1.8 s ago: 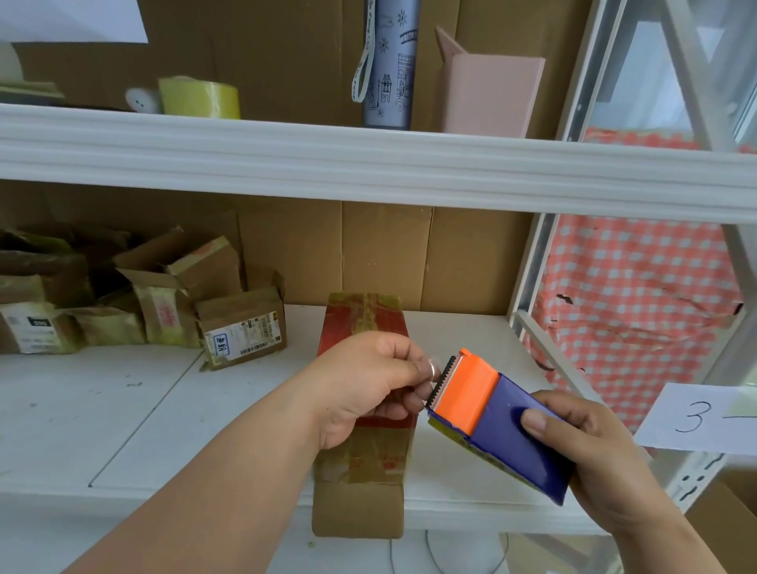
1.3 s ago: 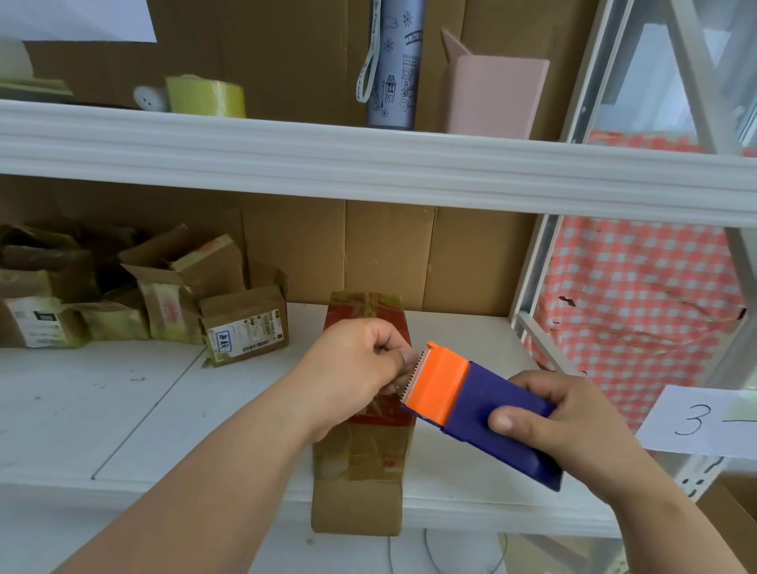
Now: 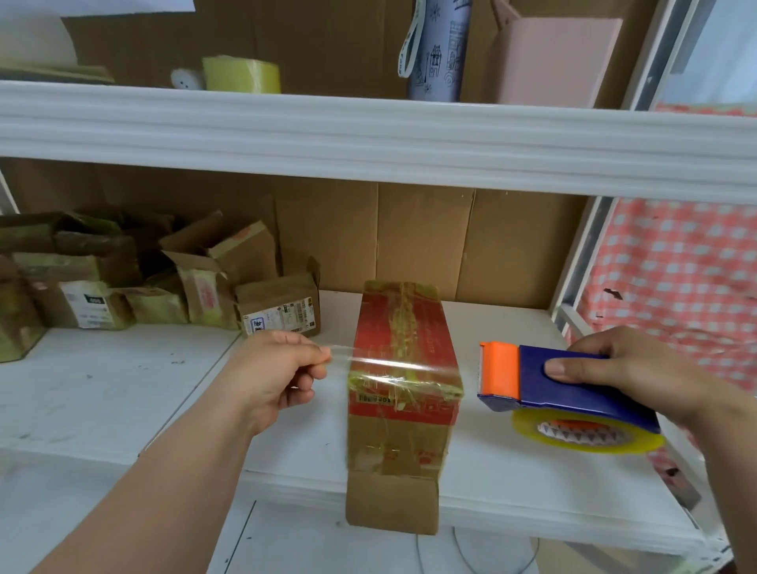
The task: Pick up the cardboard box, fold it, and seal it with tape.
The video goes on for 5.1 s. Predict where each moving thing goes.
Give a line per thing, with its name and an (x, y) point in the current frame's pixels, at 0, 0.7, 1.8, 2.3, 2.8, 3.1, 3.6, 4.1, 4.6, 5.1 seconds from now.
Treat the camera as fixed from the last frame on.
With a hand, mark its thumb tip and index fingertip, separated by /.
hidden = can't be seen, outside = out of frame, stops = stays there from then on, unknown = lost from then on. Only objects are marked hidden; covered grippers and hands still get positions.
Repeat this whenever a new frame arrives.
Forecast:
red and brown cardboard box: (402, 388) (402, 388) (425, 386) (431, 386) (424, 384) (424, 386) (425, 389) (428, 388) (407, 387) (396, 381)
orange and blue tape dispenser: (565, 396) (546, 410) (550, 412) (559, 413) (543, 412) (548, 429) (520, 389) (518, 425) (529, 434) (529, 434)
left hand: (326, 353)/(327, 358) (345, 385)/(347, 395) (446, 375)/(434, 331) (444, 375)/(433, 330) (445, 374)/(433, 328) (445, 375)/(434, 330) (440, 371)/(426, 321) (426, 381)/(426, 340) (400, 375)/(363, 315) (395, 381)/(384, 334)
right hand: (561, 380)/(558, 391) (522, 381)/(532, 403) (526, 380)/(544, 403) (532, 388)/(566, 411) (488, 376)/(534, 394) (489, 380)/(519, 399) (513, 361)/(551, 390) (495, 383)/(508, 354) (452, 379)/(460, 346) (438, 387)/(445, 347)

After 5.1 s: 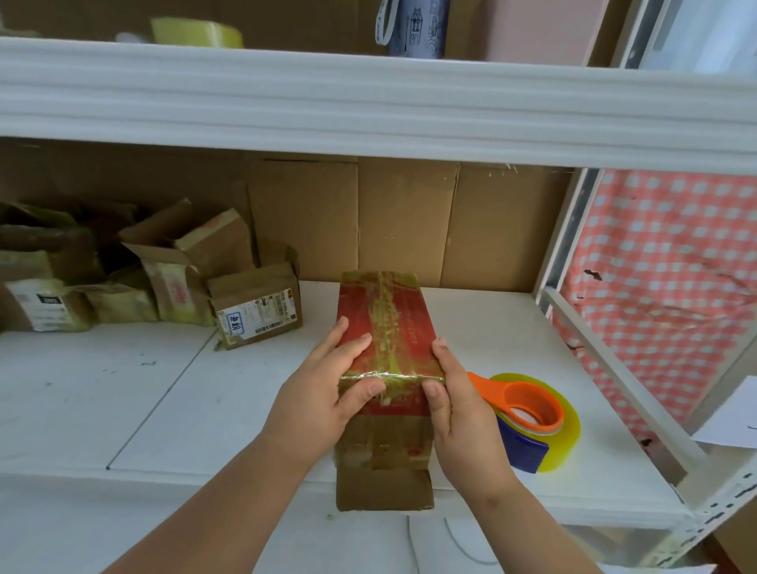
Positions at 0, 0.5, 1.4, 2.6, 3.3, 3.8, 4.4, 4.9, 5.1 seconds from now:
red and brown cardboard box: (386, 379) (389, 381) (385, 382) (347, 370) (327, 362) (316, 354) (313, 351) (332, 338) (339, 331)
left hand: (384, 375)/(369, 325) (356, 382)/(319, 342) (328, 385)/(331, 349) (353, 358)/(320, 341) (332, 364)/(300, 303) (273, 352)/(273, 282) (222, 341)/(260, 294) (291, 329)/(273, 291) (290, 306)/(284, 287)
right hand: (429, 379)/(434, 336) (439, 376)/(453, 343) (443, 393)/(441, 351) (369, 388)/(397, 339) (378, 386)/(364, 342) (377, 355)/(409, 318) (395, 347)/(421, 308) (376, 341)/(403, 311) (371, 343)/(403, 312)

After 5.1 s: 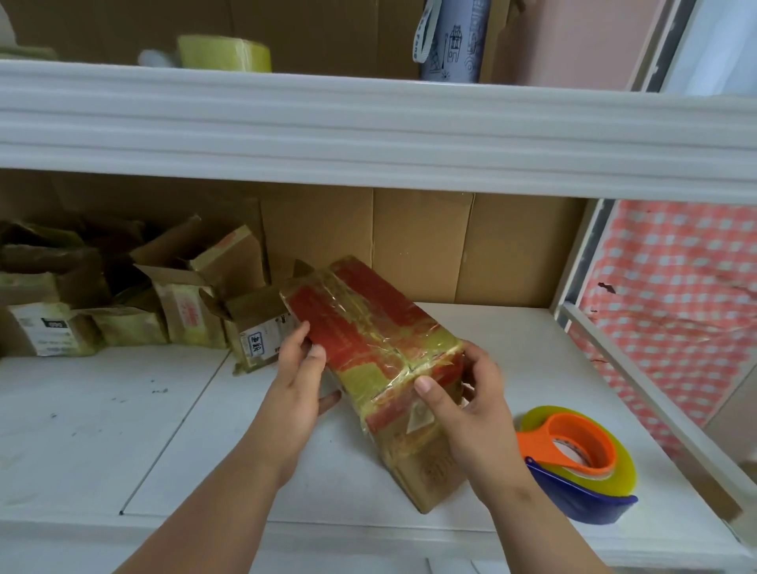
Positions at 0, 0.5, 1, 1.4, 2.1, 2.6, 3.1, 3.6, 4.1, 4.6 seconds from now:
red and brown cardboard box: (381, 367) (394, 377) (380, 396) (384, 397) (384, 397) stops
orange and blue tape dispenser: (575, 462) (575, 462) (575, 462) (575, 462) (575, 462) (575, 462) (560, 459) (562, 443) (581, 461) (584, 477)
left hand: (324, 337)/(313, 314) (374, 306)/(355, 273) (360, 374)/(381, 359) (399, 405)/(388, 335) (389, 399)/(394, 345) (383, 406)/(392, 354) (418, 407)/(409, 356) (470, 375)/(481, 353) (516, 406)/(523, 415) (479, 376)/(505, 410)
right hand: (413, 378)/(444, 343) (435, 371)/(459, 350) (420, 410)/(430, 362) (417, 404)/(417, 362) (430, 399)/(420, 362) (493, 435)/(498, 381) (543, 479)/(551, 464) (540, 470)/(538, 422) (566, 497)/(535, 423) (576, 504)/(534, 432)

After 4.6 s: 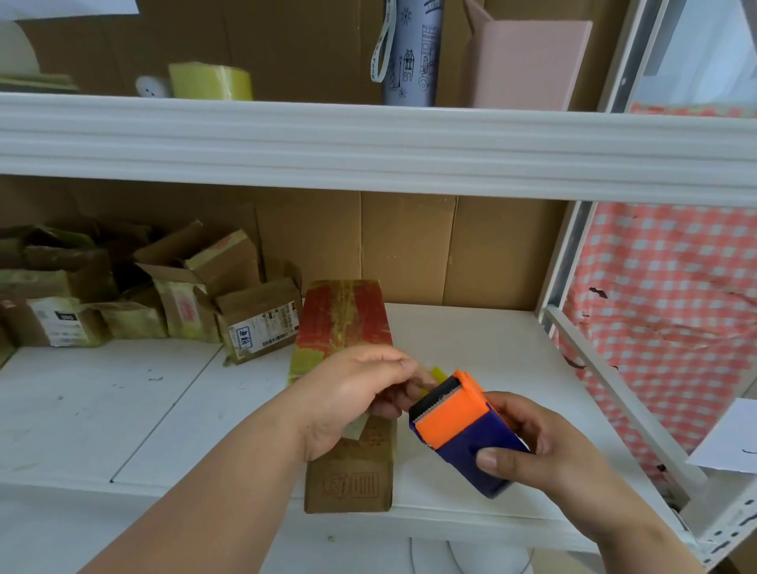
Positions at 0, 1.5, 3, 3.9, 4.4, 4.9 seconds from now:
orange and blue tape dispenser: (468, 431) (469, 457) (472, 368) (475, 384) (472, 389) (480, 388)
left hand: (414, 357)/(435, 386) (398, 363)/(393, 388) (270, 349)/(273, 356) (301, 376)/(297, 395) (305, 320)/(303, 298) (380, 372)/(380, 332)
right hand: (483, 465)/(462, 408) (471, 456)/(458, 434) (441, 356)/(466, 362) (445, 368)/(460, 378) (450, 372)/(458, 384) (447, 363)/(468, 384)

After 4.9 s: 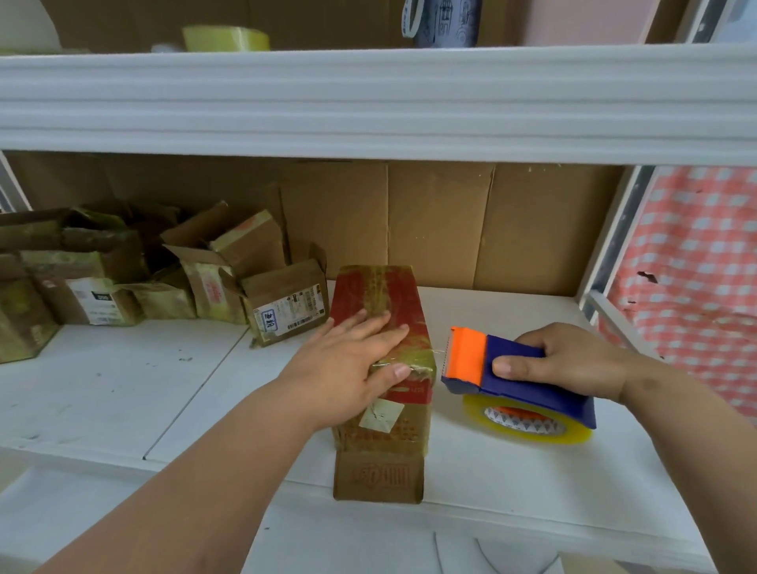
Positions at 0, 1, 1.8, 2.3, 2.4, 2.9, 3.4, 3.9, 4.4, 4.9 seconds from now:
left hand: (408, 363)/(408, 320) (409, 362)/(411, 322) (397, 360)/(394, 303) (396, 365)/(385, 319) (393, 367)/(373, 313) (338, 329)/(342, 302) (343, 361)/(339, 317) (327, 366)/(336, 325) (337, 367)/(341, 326) (346, 364)/(330, 316)
right hand: (483, 356)/(505, 378) (459, 361)/(499, 370) (491, 404)/(513, 388) (414, 354)/(441, 330) (414, 355)/(439, 331) (423, 353)/(434, 322) (416, 367)/(413, 325) (444, 371)/(425, 330) (419, 367)/(413, 328) (414, 362)/(416, 325)

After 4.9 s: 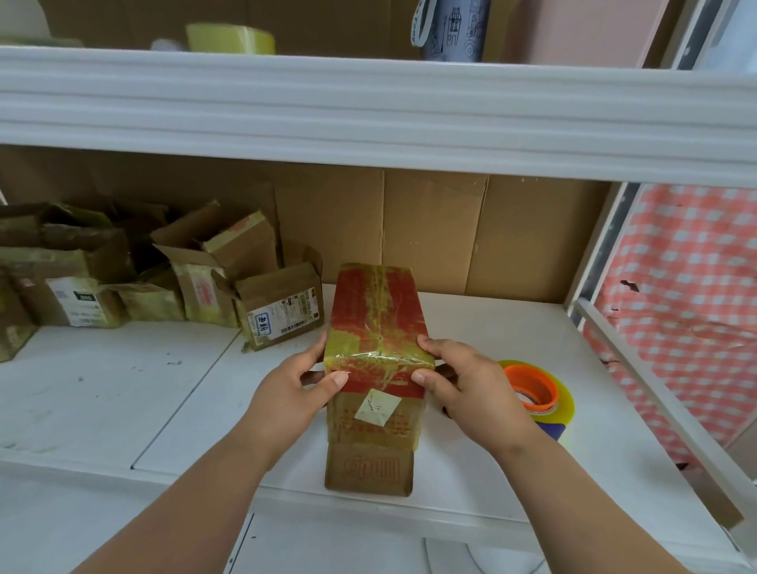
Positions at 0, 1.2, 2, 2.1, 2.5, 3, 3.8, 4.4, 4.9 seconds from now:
red and brown cardboard box: (376, 367) (401, 364) (416, 392) (399, 398) (200, 402) (197, 357) (100, 342) (58, 310) (75, 302)
left hand: (348, 370)/(331, 321) (361, 351)/(376, 312) (339, 387)/(333, 339) (319, 384)/(312, 330) (102, 402)/(129, 332) outside (1, 353)/(6, 336) outside (24, 332)/outside
right hand: (416, 369)/(418, 331) (475, 361)/(464, 334) (536, 372)/(515, 366) (523, 382)/(501, 377) (364, 420)/(338, 428) (315, 385)/(287, 389) (180, 371)/(189, 350) (125, 352)/(142, 324) (137, 357)/(152, 318)

